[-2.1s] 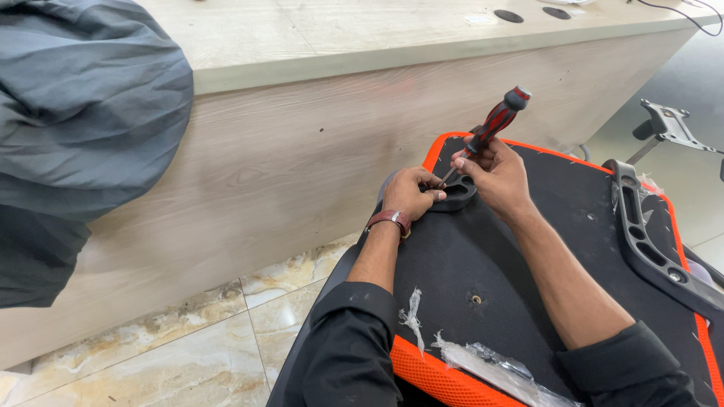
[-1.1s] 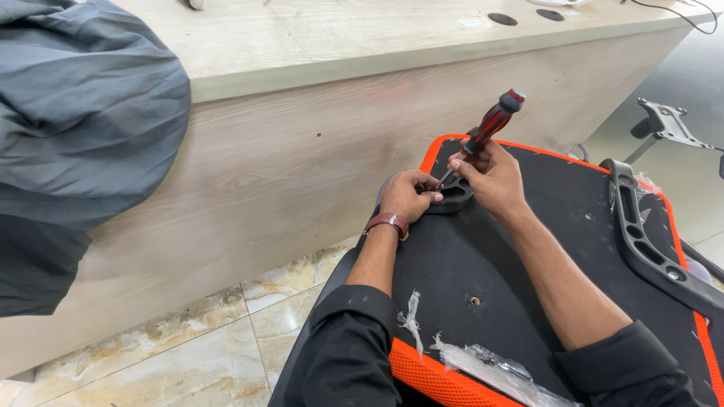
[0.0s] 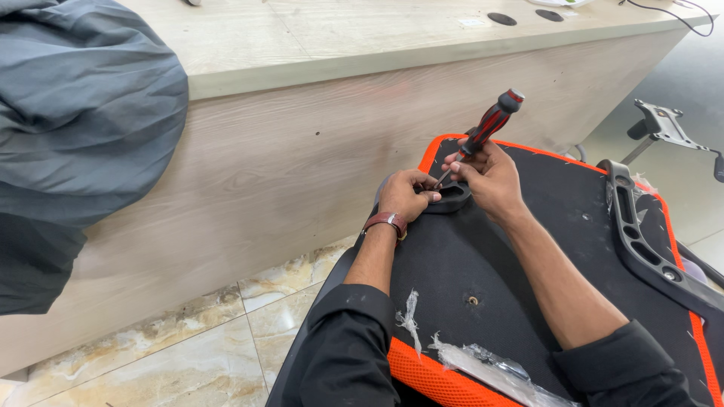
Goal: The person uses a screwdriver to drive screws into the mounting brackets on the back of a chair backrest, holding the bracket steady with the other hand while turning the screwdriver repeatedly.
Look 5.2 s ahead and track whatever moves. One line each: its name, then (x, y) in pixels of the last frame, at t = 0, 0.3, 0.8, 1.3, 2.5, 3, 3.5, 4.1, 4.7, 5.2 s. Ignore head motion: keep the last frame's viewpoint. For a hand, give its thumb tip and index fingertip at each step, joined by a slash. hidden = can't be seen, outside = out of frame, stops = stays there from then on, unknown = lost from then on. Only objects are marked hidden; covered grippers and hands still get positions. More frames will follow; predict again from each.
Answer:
right hand: (456, 163)/(459, 146) (456, 164)/(458, 147) (455, 163)/(457, 148) (448, 166)/(455, 150) (449, 169)/(460, 142) (444, 173)/(455, 147) (452, 163)/(461, 139) (452, 170)/(469, 132) (453, 165)/(473, 130) (454, 164)/(474, 130)

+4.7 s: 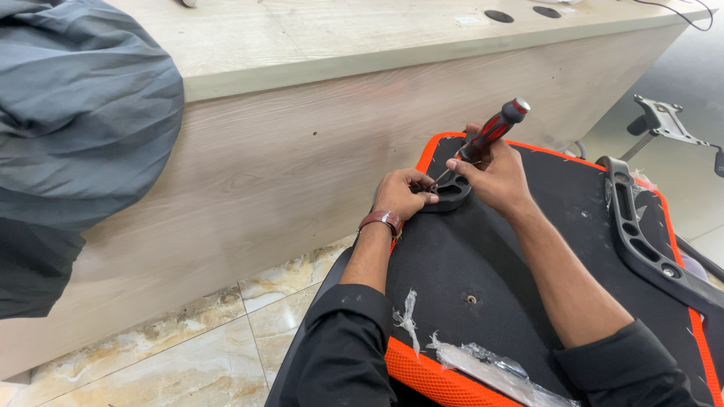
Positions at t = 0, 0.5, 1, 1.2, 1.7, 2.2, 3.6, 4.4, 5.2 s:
right hand: (450, 164)/(470, 128) (452, 163)/(471, 128) (451, 163)/(472, 126) (450, 167)/(473, 128) (449, 169)/(471, 127) (447, 163)/(455, 144) (451, 166)/(455, 143) (445, 167)/(450, 145) (451, 167)/(469, 125)

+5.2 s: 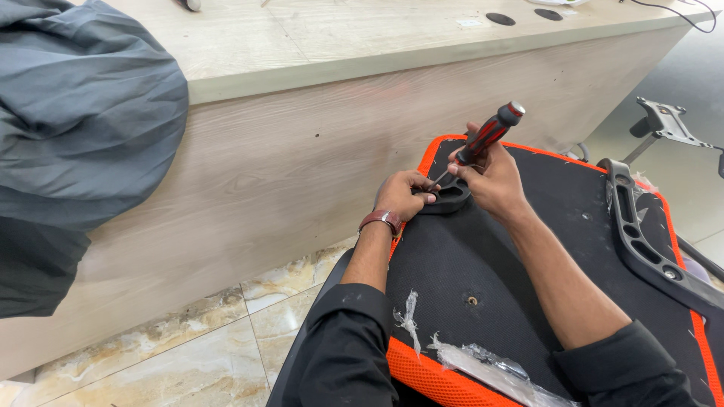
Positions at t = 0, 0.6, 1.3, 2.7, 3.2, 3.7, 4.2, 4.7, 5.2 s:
right hand: (452, 169)/(470, 127) (458, 168)/(481, 118) (452, 162)/(474, 127) (454, 160)/(469, 127) (451, 164)/(469, 127) (455, 164)/(481, 115) (456, 163)/(478, 112) (455, 164)/(469, 124) (459, 165)/(474, 123)

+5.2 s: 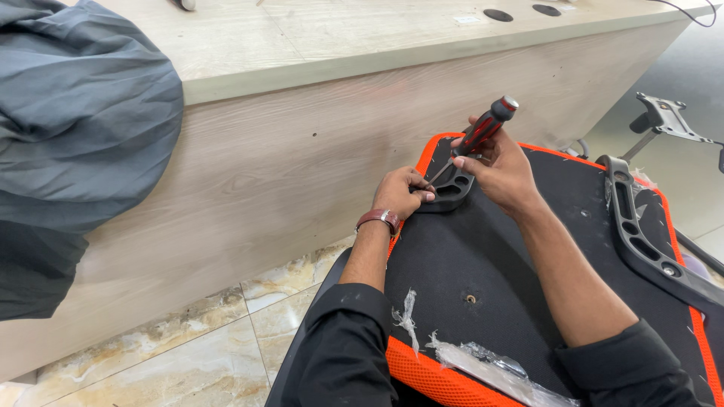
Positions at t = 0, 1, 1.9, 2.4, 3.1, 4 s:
right hand: (457, 163)/(472, 121) (454, 167)/(465, 124) (455, 160)/(472, 117) (450, 161)/(458, 132) (458, 159)/(465, 125) (453, 161)/(472, 121)

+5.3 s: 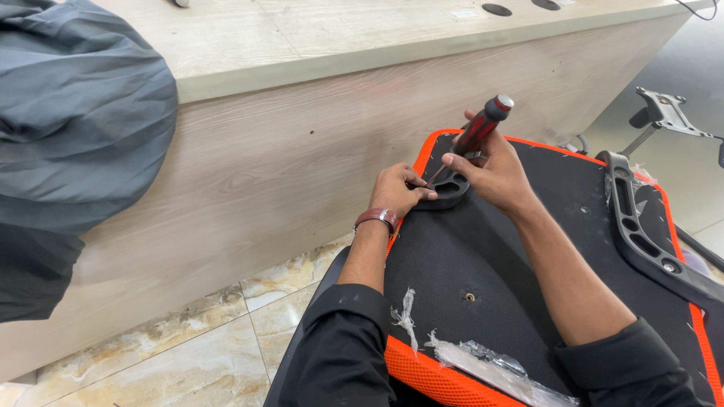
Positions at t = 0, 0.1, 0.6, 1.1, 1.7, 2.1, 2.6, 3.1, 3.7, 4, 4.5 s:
right hand: (447, 160)/(468, 116) (445, 159)/(464, 118) (448, 156)/(462, 122) (447, 158)/(457, 129) (451, 157)/(469, 118) (450, 159)/(461, 127) (451, 158)/(465, 128) (448, 162)/(466, 123) stops

